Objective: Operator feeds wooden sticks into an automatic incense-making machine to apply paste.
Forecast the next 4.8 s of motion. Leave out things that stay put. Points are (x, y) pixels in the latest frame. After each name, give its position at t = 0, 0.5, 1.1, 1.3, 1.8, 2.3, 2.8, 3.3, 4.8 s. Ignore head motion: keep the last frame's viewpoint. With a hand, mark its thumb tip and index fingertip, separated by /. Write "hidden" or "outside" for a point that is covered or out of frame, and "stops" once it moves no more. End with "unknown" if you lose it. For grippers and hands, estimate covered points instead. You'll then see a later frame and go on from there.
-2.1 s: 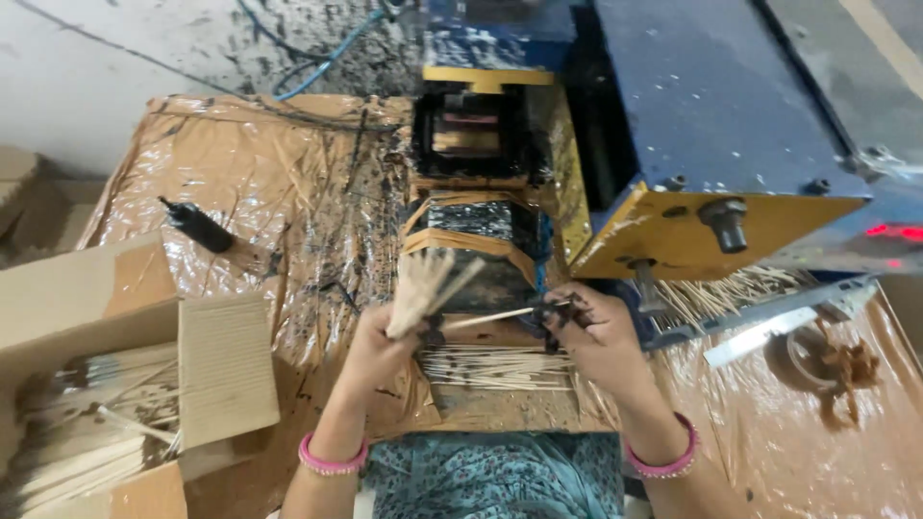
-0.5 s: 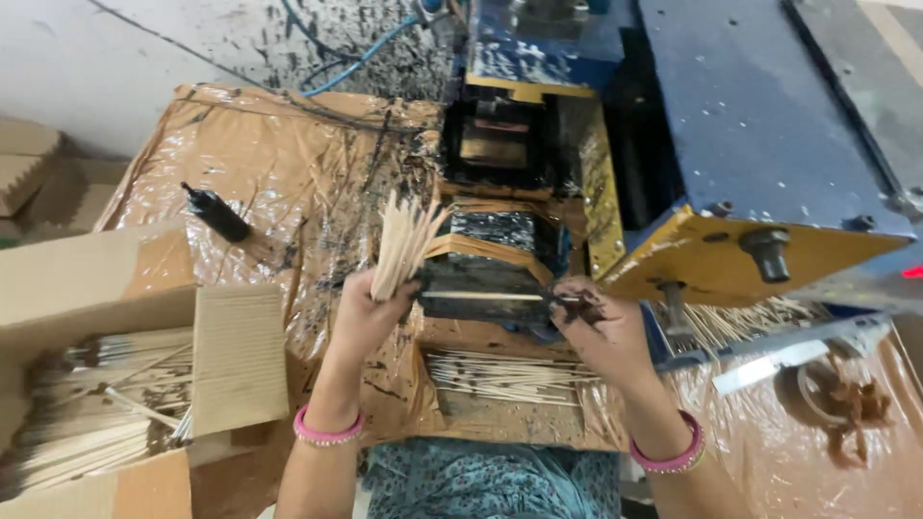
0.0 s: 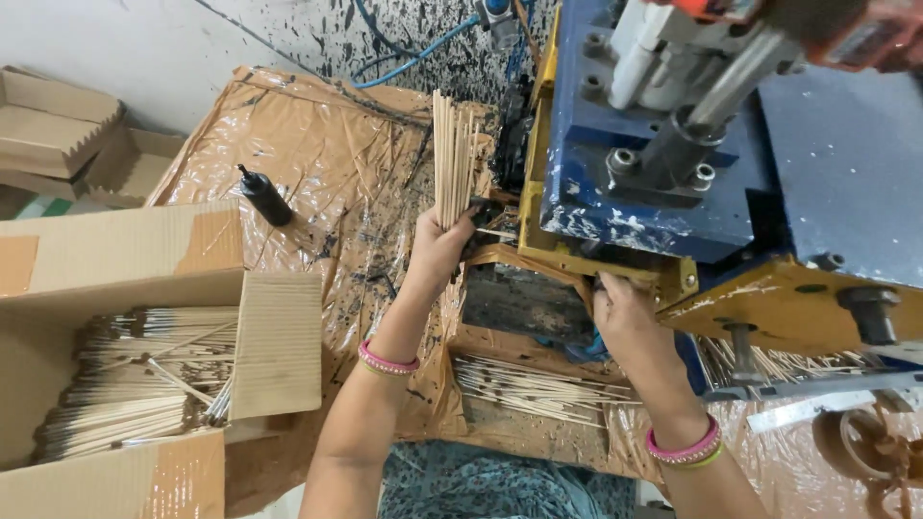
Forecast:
bundle of wooden sticks: (453, 166) (365, 311) (449, 223) (453, 153) (423, 183) (493, 373) (443, 155) (441, 173) (441, 164)
wooden stick: hidden hidden (529, 287) (526, 232) (531, 237) hidden hidden hidden hidden
wooden stick: hidden hidden hidden hidden hidden (542, 358) (527, 230) (530, 229) hidden
left hand: (471, 218)/(477, 218) (383, 340)/(386, 326) (454, 269)/(465, 270) (464, 215)/(472, 213) (458, 229)/(466, 229) (481, 380)/(476, 385) (464, 219)/(464, 220) (464, 220)/(468, 237) (473, 221)/(475, 226)
right hand: (604, 285)/(597, 259) (728, 361)/(727, 344) (601, 318)/(596, 300) (593, 262)/(575, 245) (616, 273)/(607, 253) (643, 393)/(649, 381) (600, 270)/(583, 251) (612, 266)/(601, 248) (600, 258)/(596, 248)

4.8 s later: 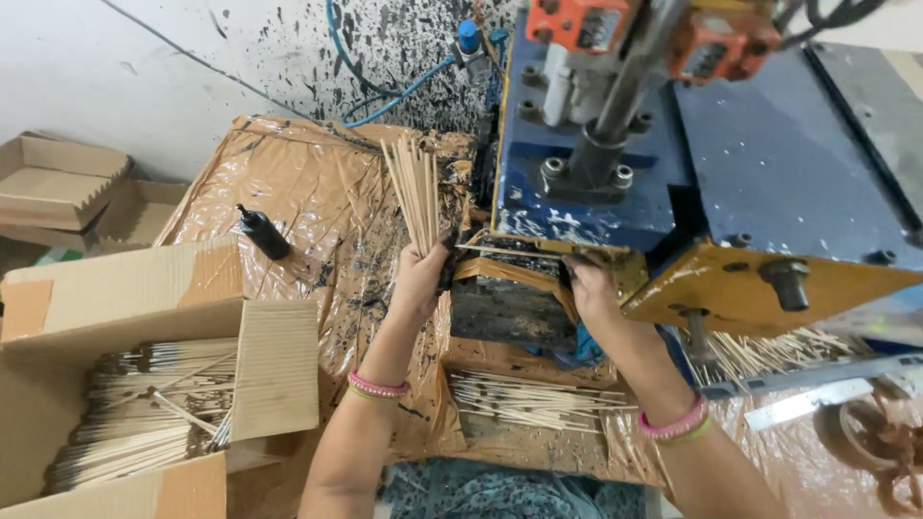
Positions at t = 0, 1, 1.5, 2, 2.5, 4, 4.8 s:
bundle of wooden sticks: (415, 198) (401, 213) (431, 199) (326, 361) (417, 225) (419, 226) (411, 323)
wooden stick: hidden (490, 278) (508, 256) hidden hidden hidden hidden
wooden stick: hidden hidden hidden hidden hidden (502, 288) (563, 279)
left hand: (450, 248)/(451, 252) (423, 269)/(430, 273) (456, 243)/(457, 260) (374, 365)/(359, 343) (435, 278)/(443, 276) (434, 276)/(440, 277) (416, 329)/(425, 323)
right hand: (575, 276)/(571, 267) (570, 308)/(559, 292) (586, 288)/(586, 273) (727, 370)/(749, 344) (572, 300)/(565, 282) (582, 314)/(562, 294) (650, 322)/(642, 315)

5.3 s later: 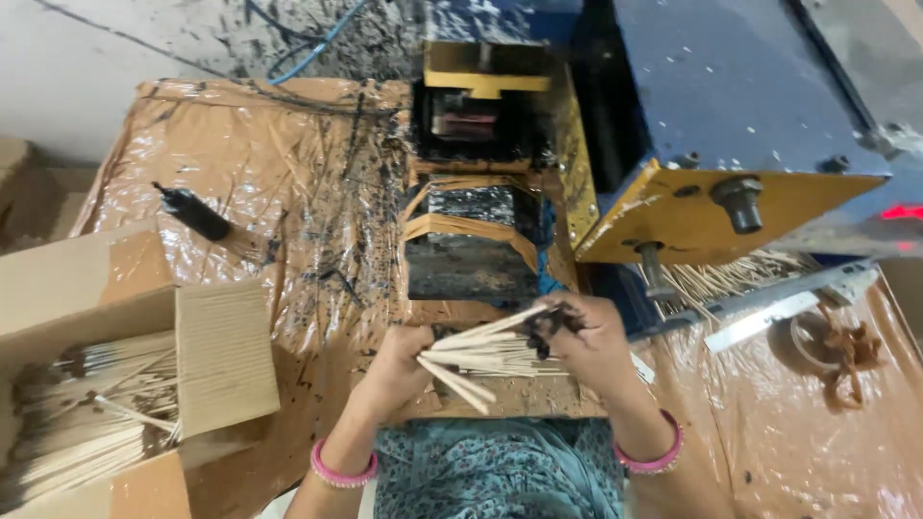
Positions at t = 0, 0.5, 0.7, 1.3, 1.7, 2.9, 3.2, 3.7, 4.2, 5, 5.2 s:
bundle of wooden sticks: (459, 363) (368, 148) (364, 146) (330, 328) (368, 219) (360, 362) (415, 273) (350, 151) (318, 326) (323, 150) (366, 140)
wooden stick: (498, 324) (456, 209) (429, 210) hidden hidden hidden hidden hidden hidden hidden hidden
wooden stick: hidden hidden hidden (401, 285) (459, 263) hidden hidden hidden hidden hidden hidden
wooden stick: hidden hidden hidden hidden hidden (424, 324) (491, 295) (425, 206) hidden hidden hidden
left hand: (440, 360)/(425, 357) (396, 202)/(395, 213) (394, 203)/(396, 213) (367, 336)/(373, 321) (386, 265)/(396, 261) (388, 348)/(392, 345) (406, 304)/(417, 304) (389, 199)/(395, 212) (338, 337)/(339, 339) (374, 206)/(381, 214) (397, 199)/(394, 215)
right hand: (543, 328)/(538, 313) (531, 241)/(511, 212) (532, 248)/(532, 228) (664, 321)/(680, 297) (538, 278)/(531, 261) (598, 338)/(600, 299) (544, 301)/(542, 285) (531, 239)/(510, 206) (664, 293)/(665, 275) (506, 228)/(488, 211) (530, 237)/(518, 212)

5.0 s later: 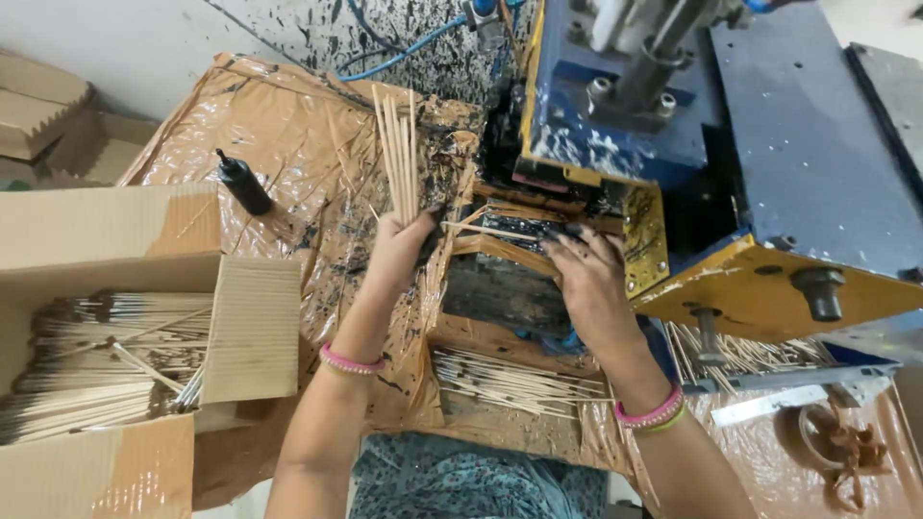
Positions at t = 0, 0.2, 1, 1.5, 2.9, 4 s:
bundle of wooden sticks: (399, 159) (439, 156) (449, 361) (410, 166) (428, 225) (357, 309)
wooden stick: hidden hidden (514, 333) (502, 234) hidden hidden
left hand: (435, 221)/(440, 229) (456, 218)/(450, 233) (454, 348)/(448, 356) (445, 220)/(450, 220) (426, 279)/(436, 283) (400, 335)/(408, 335)
right hand: (563, 268)/(549, 248) (583, 281)/(575, 254) (655, 387)/(663, 353) (570, 271)/(557, 251) (567, 314)/(567, 293) (722, 374)/(745, 354)

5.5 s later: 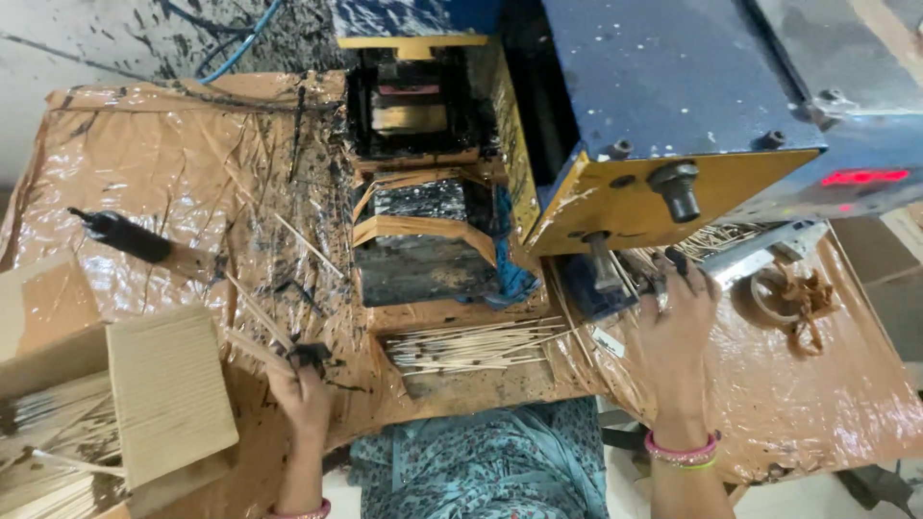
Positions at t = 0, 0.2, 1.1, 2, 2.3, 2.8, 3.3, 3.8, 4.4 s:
bundle of wooden sticks: (260, 332) (376, 366) (290, 168) (346, 243) (301, 156) (280, 207) (448, 316) (309, 156) (276, 234)
wooden stick: hidden (428, 320) (404, 202) hidden hidden hidden hidden hidden hidden
wooden stick: hidden hidden hidden (423, 278) (405, 205) (422, 209) hidden hidden hidden
wooden stick: hidden hidden hidden hidden hidden hidden (487, 317) (409, 204) (482, 191)
left hand: (307, 356)/(309, 340) (374, 359)/(374, 364) (333, 201)/(341, 215) (352, 282)/(363, 296) (344, 201)/(348, 216) (320, 241)/(330, 234) (425, 343)/(426, 349) (345, 200)/(349, 214) (305, 270)/(315, 271)
right hand: (653, 292)/(666, 264) (541, 329)/(543, 293) (481, 210)/(468, 193) (494, 282)/(491, 258) (485, 224)/(458, 199) (515, 234)/(506, 215) (526, 328)/(509, 288) (485, 217)/(463, 201) (587, 248)/(589, 254)

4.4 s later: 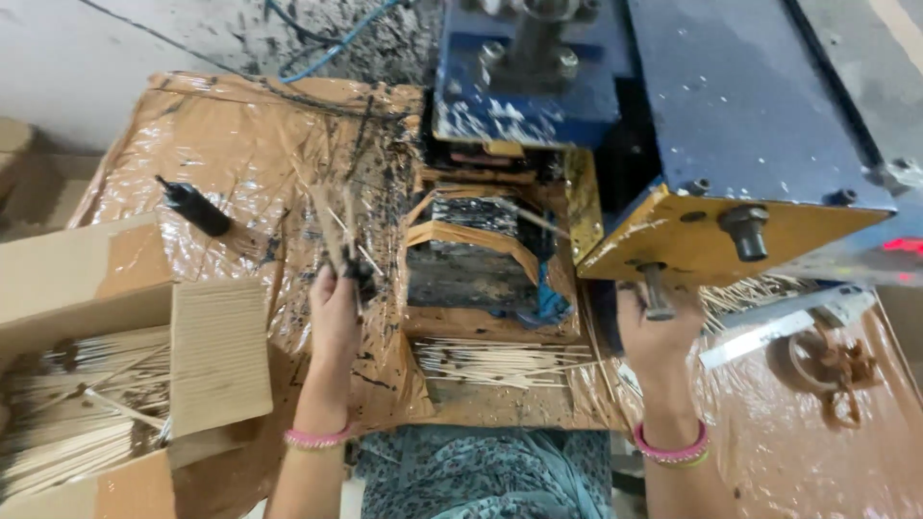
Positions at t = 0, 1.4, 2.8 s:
bundle of wooden sticks: (335, 228) (359, 171) (394, 159)
left hand: (355, 266)/(364, 268) (371, 220)/(384, 230) (410, 202)/(412, 212)
right hand: (629, 287)/(630, 293) (546, 258)/(533, 240) (534, 231)/(529, 226)

